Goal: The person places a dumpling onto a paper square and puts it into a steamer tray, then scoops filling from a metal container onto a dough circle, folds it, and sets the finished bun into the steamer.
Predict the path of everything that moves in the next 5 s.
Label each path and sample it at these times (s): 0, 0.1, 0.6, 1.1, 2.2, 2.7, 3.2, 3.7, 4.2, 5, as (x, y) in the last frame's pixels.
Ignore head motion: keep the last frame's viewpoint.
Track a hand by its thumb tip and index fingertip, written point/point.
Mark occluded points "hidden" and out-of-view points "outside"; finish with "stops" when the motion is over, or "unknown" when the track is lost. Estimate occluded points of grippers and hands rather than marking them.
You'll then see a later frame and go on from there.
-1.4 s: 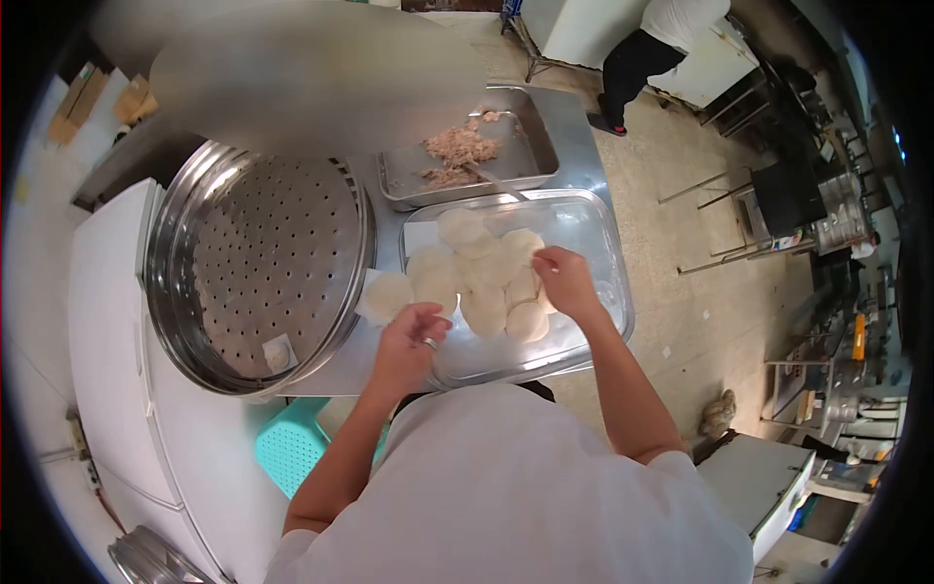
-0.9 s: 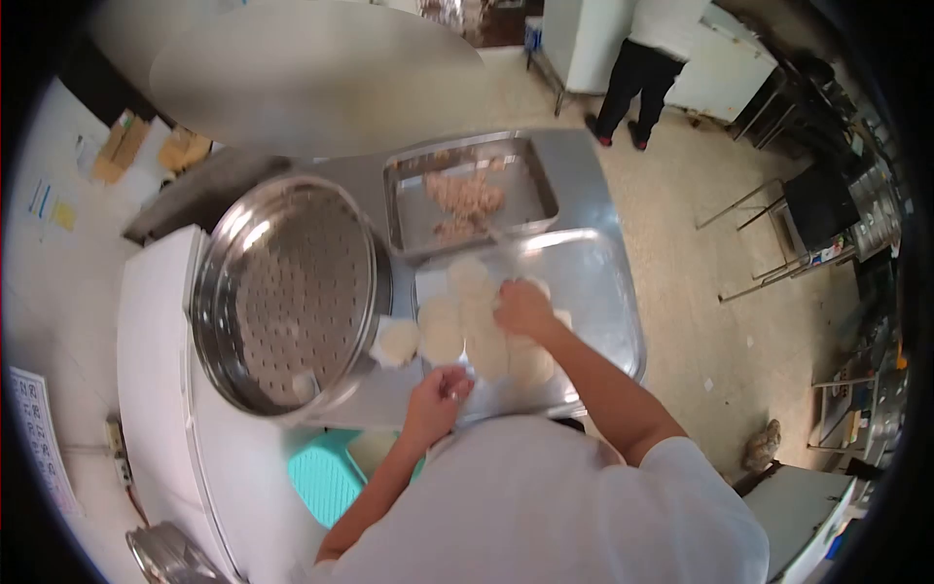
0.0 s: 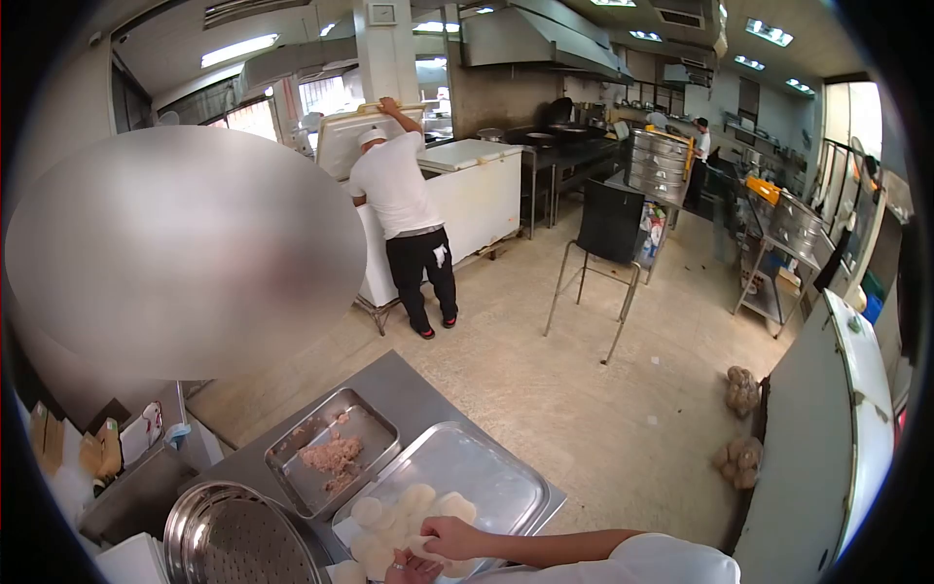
round dough wrapper: (428, 552) (426, 551) (417, 549) (392, 551) (360, 573) (357, 566) (358, 562) (350, 563) (307, 514) (302, 533)
flat metal filling spatula: (358, 472) (358, 472) (358, 472) (358, 472) (311, 432) (317, 447) (327, 475) (327, 488) (324, 508) (323, 470)
left hand: (395, 547)/(423, 549) (396, 548)/(423, 533) (412, 545)/(420, 545) (377, 547)/(389, 541) (355, 570)/(362, 562) (344, 558)/(362, 552) (345, 554)/(361, 547) (332, 555)/(352, 547) (284, 514)/(298, 500) (296, 527)/(300, 520)
right hand: (424, 546)/(423, 536) (423, 544)/(420, 529) (415, 534)/(414, 533) (401, 551)/(407, 547) (329, 432)/(332, 430) (339, 444)/(332, 442) (346, 467)/(341, 468) (339, 477)/(338, 480) (368, 509)/(344, 506) (343, 460)/(343, 460)

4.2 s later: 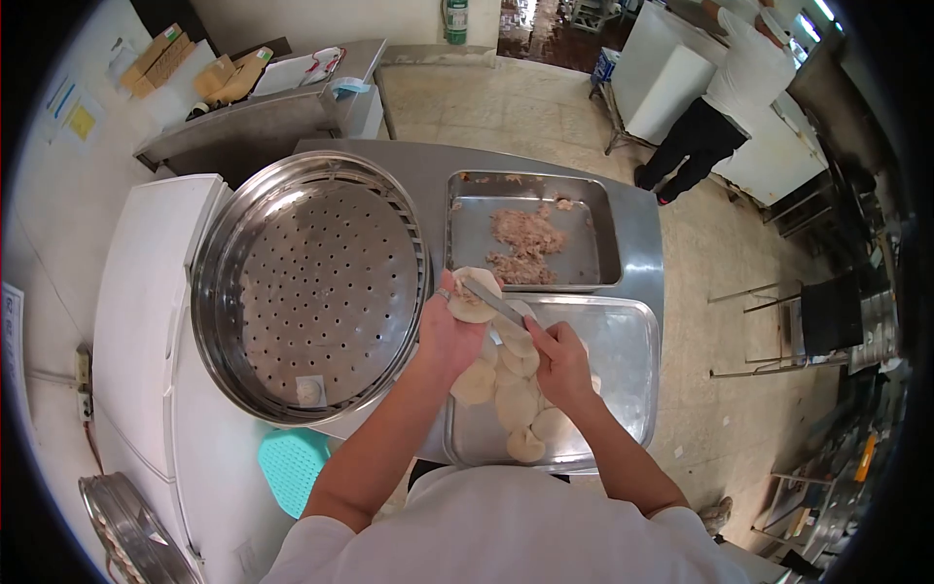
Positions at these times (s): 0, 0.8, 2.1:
round dough wrapper: (473, 295) (441, 308) (456, 282)
flat metal filling spatula: (498, 304) (522, 253) (508, 301)
left hand: (444, 274)/(476, 270) (443, 298)/(450, 290) (421, 259)/(461, 258)
right hand: (543, 346)/(525, 323) (556, 263)/(551, 261) (559, 355)/(541, 326)

